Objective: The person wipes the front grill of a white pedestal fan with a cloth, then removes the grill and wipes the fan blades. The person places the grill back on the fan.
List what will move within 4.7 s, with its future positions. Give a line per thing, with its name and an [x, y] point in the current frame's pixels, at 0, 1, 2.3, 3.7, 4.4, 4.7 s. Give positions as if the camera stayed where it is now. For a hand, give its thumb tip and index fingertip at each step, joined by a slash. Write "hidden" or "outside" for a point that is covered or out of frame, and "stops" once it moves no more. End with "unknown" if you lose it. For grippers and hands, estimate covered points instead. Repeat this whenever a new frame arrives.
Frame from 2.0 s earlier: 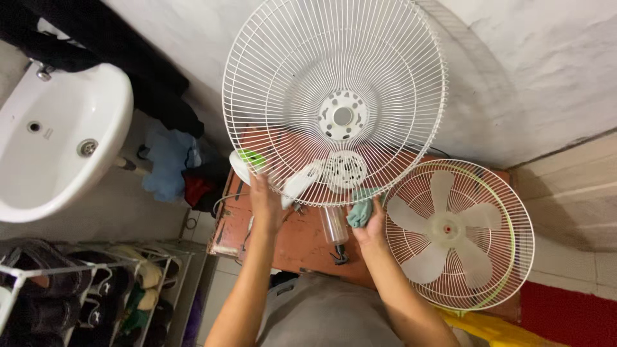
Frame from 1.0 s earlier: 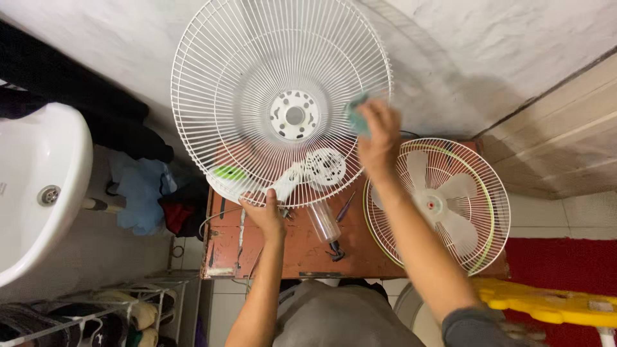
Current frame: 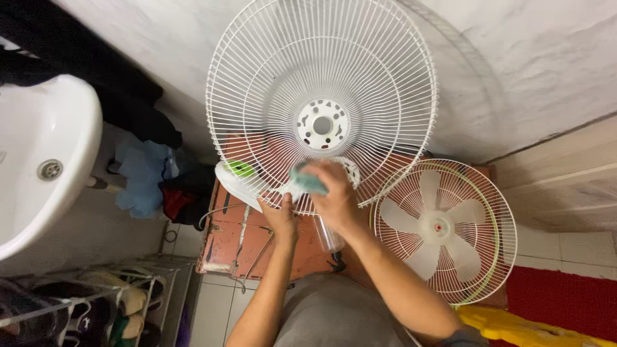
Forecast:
white wire fan grill with perforated hub: [322, 121] [317, 118] [308, 121] [313, 118] [336, 167] [297, 190]
teal cleaning cloth: [308, 179] [328, 194] [342, 183] [393, 208] [372, 251] [366, 275]
left hand: [289, 191]/[268, 184] [278, 191]/[262, 183] [271, 186]/[255, 179] [279, 196]/[263, 189] [227, 240]/[237, 212] [200, 277]/[215, 248]
right hand: [311, 183]/[303, 169] [326, 200]/[326, 189] [345, 188]/[336, 181] [400, 207]/[404, 188] [382, 246]/[377, 234] [367, 268]/[371, 258]

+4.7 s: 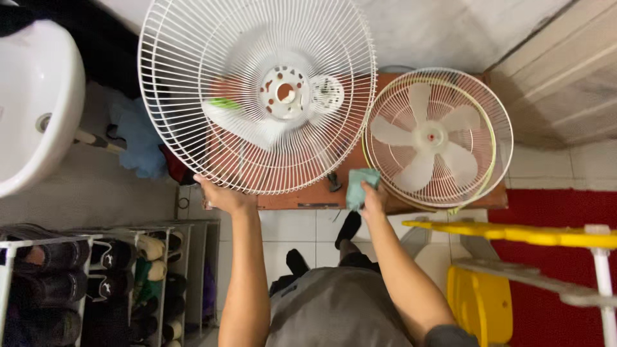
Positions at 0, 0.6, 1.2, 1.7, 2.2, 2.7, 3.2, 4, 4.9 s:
white wire fan grill with perforated hub: [278, 92] [299, 128] [399, 207] [437, 235] [462, 177] [386, 116] [335, 85] [335, 77] [335, 85]
left hand: [197, 179]/[207, 156] [191, 188]/[213, 169] [313, 210]/[307, 212] [387, 238]/[366, 226] [379, 184]/[364, 147] [275, 127]/[291, 110] [254, 134]/[251, 114] [258, 120]/[273, 116] [260, 121]/[274, 119]
right hand: [360, 179]/[364, 171] [376, 179]/[373, 162] [477, 272]/[438, 204] [520, 302]/[485, 254] [475, 284]/[473, 245] [455, 222]/[434, 170] [435, 110]/[432, 90] [430, 76]/[421, 64] [421, 86]/[417, 75]

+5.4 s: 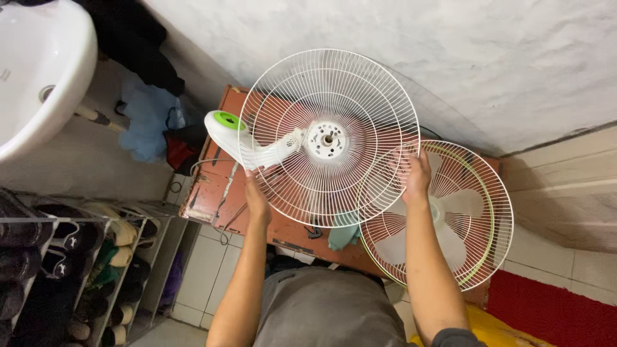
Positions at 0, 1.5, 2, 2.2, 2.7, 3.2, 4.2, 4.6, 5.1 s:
left hand: [246, 171]/[262, 165] [246, 162]/[254, 160] [244, 163]/[251, 158] [249, 165]/[253, 159] [245, 125]/[256, 127] [260, 161]/[250, 143] [253, 139]/[254, 130] [254, 158]/[255, 143] [249, 141]/[248, 126]
right hand: [413, 154]/[413, 139] [410, 166]/[411, 154] [426, 181]/[412, 188] [421, 169]/[423, 164] [394, 199]/[392, 206] [396, 202]/[411, 201] [391, 222]/[386, 218] [384, 184]/[402, 178] [370, 215]/[373, 219]

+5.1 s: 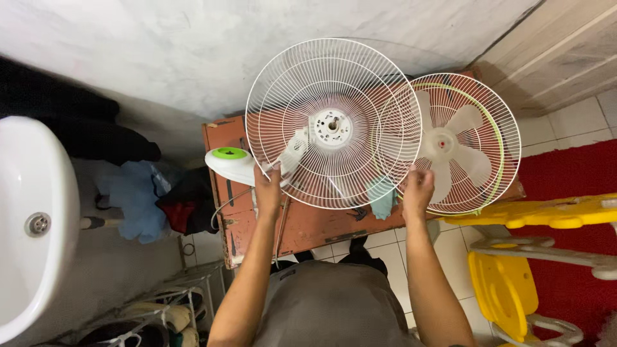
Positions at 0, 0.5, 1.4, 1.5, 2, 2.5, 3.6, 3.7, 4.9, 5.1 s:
translucent five-blade fan propeller: [441, 145] [441, 145] [441, 145] [441, 145] [441, 145] [421, 150] [493, 138] [488, 138] [438, 142] [435, 145]
white plastic lock nut: hidden hidden hidden hidden hidden hidden hidden [445, 149] [466, 168] [463, 166]
left hand: [275, 164]/[263, 152] [265, 150]/[267, 144] [261, 150]/[265, 148] [259, 150]/[263, 148] [319, 169]/[312, 153] [447, 192]/[448, 187] [455, 157]/[443, 139] [451, 152]/[437, 141] [472, 179]/[462, 159] [467, 179]/[458, 157]
right hand: [412, 168]/[414, 170] [402, 169]/[415, 159] [396, 173]/[412, 162] [394, 174]/[408, 162] [419, 179]/[424, 172] [464, 163]/[470, 145] [541, 154]/[539, 151] [536, 152]/[535, 149] [477, 163]/[473, 158] [487, 157]/[493, 145]

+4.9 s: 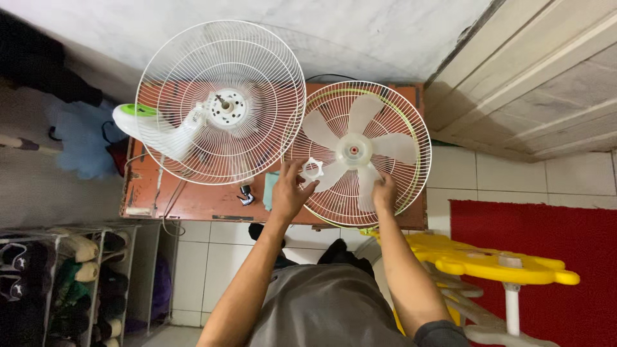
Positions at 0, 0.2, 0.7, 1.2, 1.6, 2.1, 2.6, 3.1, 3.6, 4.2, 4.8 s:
white plastic lock nut: [311, 170] [300, 165] [226, 125] [205, 95] [211, 103] [214, 105] stops
left hand: [317, 183]/[307, 159] [305, 179]/[294, 154] [228, 140]/[213, 112] [201, 105]/[190, 82] [206, 113]/[198, 94] [195, 103]/[189, 87] [201, 104]/[193, 85] [201, 102]/[197, 92] [205, 103]/[201, 91] [211, 111]/[204, 96] [209, 115]/[200, 96]
right hand: [377, 180]/[378, 174] [380, 174]/[388, 164] [231, 127]/[234, 113] [216, 99]/[222, 89] [222, 110]/[225, 99] [227, 118]/[231, 116] [232, 116]/[233, 115] [235, 120]/[236, 113] [234, 118]/[235, 111] [233, 114]/[233, 106] [233, 121]/[234, 109]

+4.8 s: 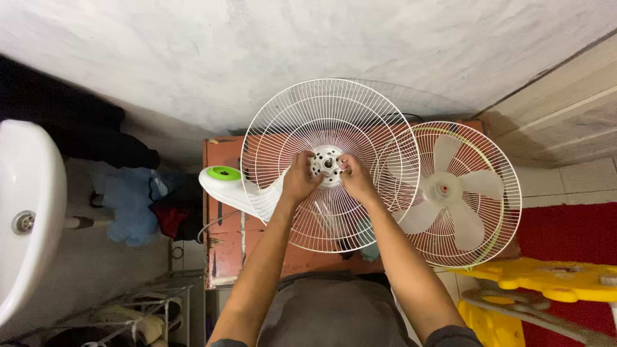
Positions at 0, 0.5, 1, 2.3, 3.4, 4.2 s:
left hand: [324, 175]/[311, 156] [323, 170]/[313, 155] [314, 162]/[315, 153] [321, 169]/[315, 151] stops
right hand: [343, 176]/[340, 163] [340, 171]/[339, 161] [323, 175]/[337, 156] [326, 178]/[336, 158] [330, 176]/[332, 154] [323, 176]/[335, 152]

